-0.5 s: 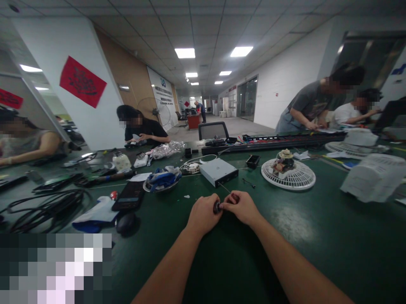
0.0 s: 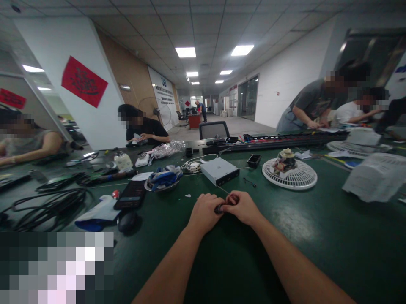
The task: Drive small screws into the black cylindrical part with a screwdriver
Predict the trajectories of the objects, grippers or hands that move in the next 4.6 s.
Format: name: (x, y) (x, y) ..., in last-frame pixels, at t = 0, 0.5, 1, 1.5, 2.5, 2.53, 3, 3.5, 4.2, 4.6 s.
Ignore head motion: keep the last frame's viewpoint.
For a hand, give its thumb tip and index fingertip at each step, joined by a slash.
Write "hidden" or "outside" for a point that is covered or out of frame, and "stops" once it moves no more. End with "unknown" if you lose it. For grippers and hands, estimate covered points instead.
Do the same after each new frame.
black cylindrical part: (218, 209) (220, 208) (219, 209) (219, 207) (208, 199) (208, 199) (209, 199) (209, 199) (211, 200) (211, 202)
left hand: (224, 210)/(223, 209) (220, 208)/(224, 208) (220, 210)/(222, 206) (220, 209)/(222, 206) (213, 201)/(210, 198) (214, 201)/(210, 198) (214, 200)/(212, 196) (215, 197)/(211, 192) (213, 201)/(209, 196) (211, 203)/(211, 200)
right hand: (221, 209)/(234, 206) (221, 208)/(229, 205) (221, 206)/(227, 204) (220, 206)/(229, 205) (231, 190)/(233, 193) (231, 190)/(233, 193) (227, 192)/(229, 197) (228, 191)/(231, 197) stops

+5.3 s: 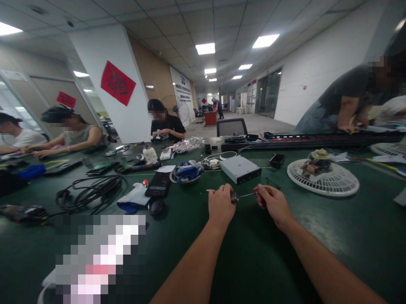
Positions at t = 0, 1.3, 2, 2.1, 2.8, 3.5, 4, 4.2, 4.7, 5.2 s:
black cylindrical part: (233, 197) (235, 196) (236, 195) (237, 196) (239, 197) (240, 202) (235, 193) stops
small screwdriver with a yellowish handle: (256, 193) (255, 191) (262, 193) (257, 191) (264, 185) (259, 190) (261, 185) (260, 186) (255, 196) (255, 196)
small round metal end cap: (237, 198) (241, 197) (240, 195) (240, 196) (242, 197) (239, 195) (237, 193) stops
left hand: (232, 198)/(232, 193) (234, 197)/(236, 193) (239, 198)/(238, 192) (239, 199)/(239, 193) (241, 201)/(242, 194) (245, 205)/(247, 197) (236, 196)/(238, 190) stops
right hand: (258, 184)/(254, 192) (256, 185)/(255, 188) (254, 188)/(250, 187) (249, 194)/(247, 194) (249, 197)/(259, 195) (246, 200)/(255, 199) (256, 187)/(255, 181) (257, 186)/(253, 182) (251, 189)/(246, 193) (252, 188)/(248, 195)

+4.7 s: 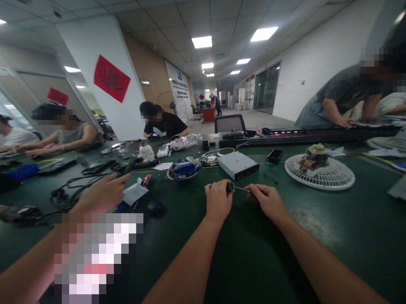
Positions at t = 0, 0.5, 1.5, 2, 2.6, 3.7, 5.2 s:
small screwdriver with a yellowish handle: (252, 192) (252, 192) (252, 195) (255, 191) (254, 195) (259, 185) (257, 188)
small round metal end cap: (231, 187) (232, 188) (232, 190) (235, 191) (234, 192) (241, 197) (241, 197)
right hand: (249, 185)/(244, 189) (250, 184)/(246, 190) (251, 184)/(247, 194) (256, 181)/(252, 190) (253, 183)/(251, 193) (257, 181)/(259, 182) (248, 188)/(256, 200)

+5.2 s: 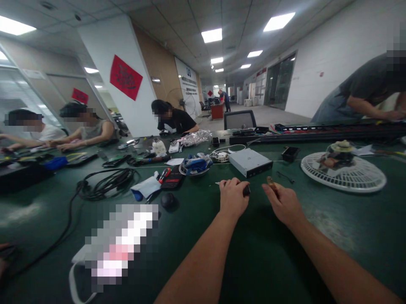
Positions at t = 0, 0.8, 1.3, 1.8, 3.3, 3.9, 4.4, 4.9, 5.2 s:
small screwdriver with a yellowish handle: (272, 186) (302, 183) (284, 188) hidden (277, 191) (277, 191) (278, 191) (274, 194) (283, 188)
left hand: (247, 193)/(250, 184) (247, 192)/(250, 184) (247, 192)/(250, 184) (247, 192)/(250, 184) (257, 199)/(258, 190) (257, 198)/(258, 189) (255, 198)/(257, 190) (254, 198)/(259, 191) (254, 194)/(255, 187)
right hand: (263, 186)/(271, 198) (302, 176)/(286, 188) (283, 175)/(272, 193) unknown

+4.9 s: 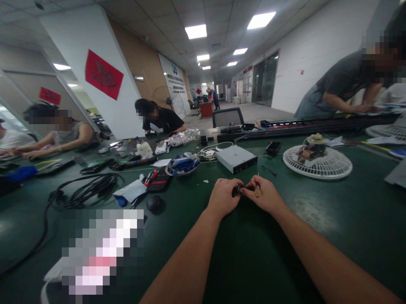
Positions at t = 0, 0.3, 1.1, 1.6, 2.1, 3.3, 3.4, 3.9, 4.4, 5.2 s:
small screwdriver with a yellowish handle: (258, 187) (265, 182) (260, 183) (260, 187) (259, 184) (252, 186) (255, 185) (255, 187) (256, 188) (258, 183)
right hand: (243, 190)/(254, 190) (253, 176)/(252, 182) (250, 180)/(252, 182) (249, 184)/(253, 187) (249, 182)/(252, 186) (244, 186)/(246, 189) (244, 185)/(246, 189) (244, 187)/(247, 190) (244, 187)/(247, 192) (248, 182)/(250, 186)

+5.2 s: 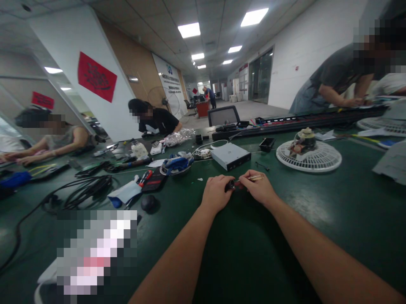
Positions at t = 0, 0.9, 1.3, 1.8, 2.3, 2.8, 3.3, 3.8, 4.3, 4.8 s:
left hand: (233, 188)/(235, 180) (231, 188)/(234, 178) (230, 187)/(234, 178) (231, 188)/(233, 178) (228, 184)/(228, 176) (226, 183)/(224, 177) (229, 187)/(227, 182) (232, 189)/(229, 181) (233, 190)/(234, 183) (232, 188)/(233, 181)
right hand: (240, 178)/(242, 182) (239, 179)/(243, 183) (238, 180)/(241, 184) (240, 177)/(244, 181) (238, 182)/(241, 186) (237, 188)/(240, 190) (238, 186)/(245, 184) (241, 184)/(247, 182) stops

